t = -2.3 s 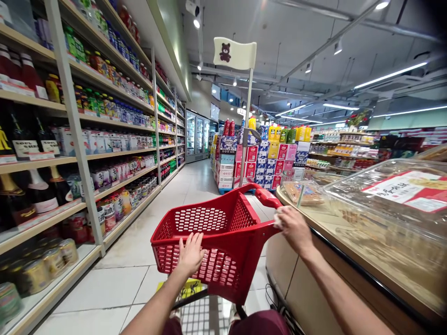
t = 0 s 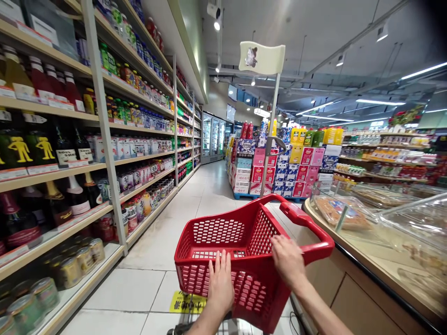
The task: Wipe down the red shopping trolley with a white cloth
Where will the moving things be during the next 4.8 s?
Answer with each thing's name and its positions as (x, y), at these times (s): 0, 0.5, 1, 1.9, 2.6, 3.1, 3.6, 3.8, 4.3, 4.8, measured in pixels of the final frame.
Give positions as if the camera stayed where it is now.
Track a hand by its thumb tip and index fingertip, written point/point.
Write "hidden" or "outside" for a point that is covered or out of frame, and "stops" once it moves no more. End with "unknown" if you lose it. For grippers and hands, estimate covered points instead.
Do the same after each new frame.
red shopping trolley: (241, 257) (241, 258) (242, 256) (244, 256) (245, 257) (246, 259) stops
white cloth: hidden hidden hidden hidden (262, 253) (238, 257) (216, 258) (200, 254) (207, 256) (219, 254)
left hand: (228, 281)/(228, 254) (230, 281)/(229, 253) (233, 279)/(230, 253) (229, 281)/(227, 254) (256, 258)/(258, 249) (228, 261)/(233, 254) (208, 264)/(215, 255) (199, 264)/(206, 252) (201, 266)/(209, 253) (207, 269)/(215, 252)
right hand: (273, 247)/(269, 240) (263, 253)/(257, 245) (260, 251)/(255, 244) (246, 254)/(241, 246) (266, 247)/(267, 232) (261, 260)/(258, 252) (261, 265)/(258, 256) (261, 262)/(258, 256) stops

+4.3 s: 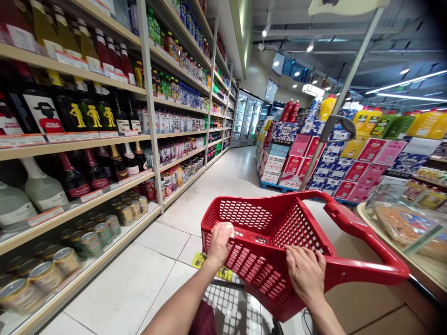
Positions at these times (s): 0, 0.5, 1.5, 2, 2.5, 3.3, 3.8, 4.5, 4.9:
red shopping trolley: (274, 248) (273, 246) (269, 237) (268, 237) (270, 237) (274, 240) stops
white cloth: (230, 231) (241, 232) (230, 222) (235, 222) (262, 231) (257, 230) (266, 234) (240, 225) (231, 224)
left hand: (223, 237)/(232, 228) (229, 241)/(238, 229) (228, 233)/(237, 220) (233, 232)/(242, 220) (249, 239)/(262, 230) (246, 241)/(259, 229) (250, 245)/(265, 235) (237, 239)/(250, 227) (227, 234)/(237, 223)
right hand: (289, 253)/(286, 246) (290, 251)/(287, 246) (306, 244)/(302, 239) (309, 245)/(303, 240) (311, 247)/(304, 241) (312, 250)/(305, 244) (313, 252)/(305, 245) (297, 251)/(291, 243) (296, 252)/(288, 242)

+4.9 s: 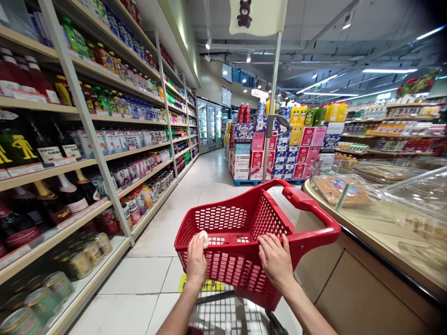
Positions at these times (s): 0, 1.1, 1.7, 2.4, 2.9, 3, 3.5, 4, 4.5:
red shopping trolley: (243, 242) (248, 244) (247, 242) (251, 242) (252, 243) (250, 242) (252, 243) (252, 243) (247, 240)
white cloth: (203, 238) (226, 238) (208, 237) (238, 237) (238, 237) (212, 237) (210, 236) (221, 239) (218, 244)
left hand: (201, 250)/(209, 234) (216, 255)/(225, 240) (211, 250)/(217, 233) (226, 252)/(234, 237) (225, 252)/(235, 238) (212, 251)/(218, 235) (211, 251)/(217, 234) (218, 256)/(225, 237) (210, 266)/(214, 241)
right hand: (262, 246)/(256, 238) (266, 247)/(260, 239) (266, 245)/(261, 238) (267, 247)/(261, 238) (269, 248)/(263, 238) (269, 247)/(263, 239) (269, 248)/(263, 240) (268, 247)/(263, 239) (216, 248)/(215, 239)

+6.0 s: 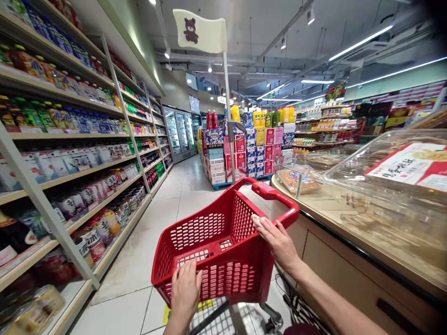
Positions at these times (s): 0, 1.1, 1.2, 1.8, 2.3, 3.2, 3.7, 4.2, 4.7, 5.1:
white cloth: (256, 221) (276, 225) (271, 239) (252, 246) (282, 313) (255, 244) (235, 263) (190, 261) (173, 290) (209, 275)
left hand: (198, 270)/(198, 259) (199, 266)/(203, 261) (200, 265)/(203, 261) (204, 262)/(204, 259) (203, 265)/(203, 260) (201, 271)/(205, 263) (188, 284)/(195, 262) (163, 299)/(175, 272) (162, 299)/(175, 275) (181, 289)/(190, 263)
right hand: (280, 228)/(266, 219) (285, 245)/(278, 233) (281, 248)/(272, 239) (256, 259)/(252, 258) outside/(281, 329) (260, 256)/(251, 248) (238, 272)/(229, 262) (197, 289)/(189, 277) (181, 303)/(172, 297) (217, 282)/(208, 276)

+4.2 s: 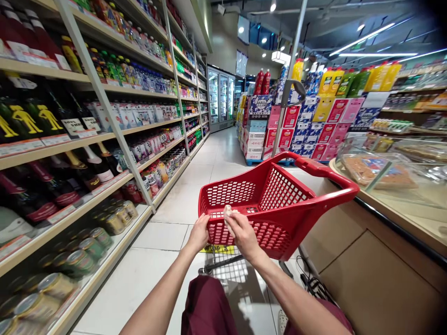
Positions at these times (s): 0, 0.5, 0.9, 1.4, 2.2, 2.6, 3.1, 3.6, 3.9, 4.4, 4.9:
red shopping trolley: (260, 209) (258, 211) (256, 209) (258, 205) (256, 205) (255, 205) (252, 205) (249, 205) (260, 215) (273, 211) (277, 210)
white cloth: (228, 212) (212, 228) (243, 228) (268, 219) (330, 188) (326, 193) (262, 205) (264, 211) (280, 217) (282, 234) (299, 240)
left hand: (202, 232)/(212, 217) (202, 232)/(212, 219) (217, 230)/(225, 214) (222, 227)/(227, 212) (228, 230)/(234, 210) (227, 220)/(230, 209) (236, 219)/(237, 219) (247, 247)/(245, 237) (229, 235)/(234, 230) (250, 240)/(255, 230) (258, 250)/(262, 234)
right hand: (232, 234)/(226, 224) (217, 239)/(211, 233) (249, 235)/(241, 229) (275, 228)/(268, 219) (329, 207)/(325, 197) (333, 212)/(325, 200) (274, 205)/(264, 200) (271, 216)/(261, 213) (291, 225)/(280, 216) (289, 249)/(277, 237) (305, 257)/(297, 240)

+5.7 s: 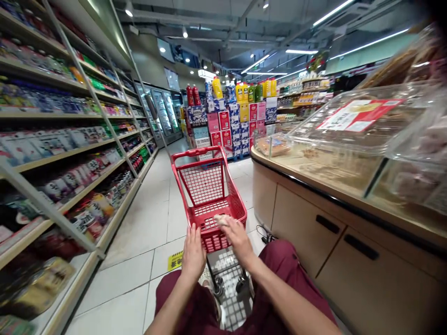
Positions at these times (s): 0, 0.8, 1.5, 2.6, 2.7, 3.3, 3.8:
white cloth: (221, 221) (212, 219) (206, 251) (230, 239) (232, 227) (239, 225) (240, 229)
left hand: (200, 247)/(201, 228) (186, 255)/(191, 231) (185, 257)/(187, 233) (210, 265)/(217, 238) (211, 263)/(218, 238) (223, 260)/(232, 235) (218, 261)/(227, 236)
right hand: (233, 234)/(225, 225) (216, 232)/(205, 222) (212, 258)/(200, 254) (233, 241)/(226, 236) (238, 237)/(231, 230) (246, 232)/(238, 227) (245, 235)/(239, 231)

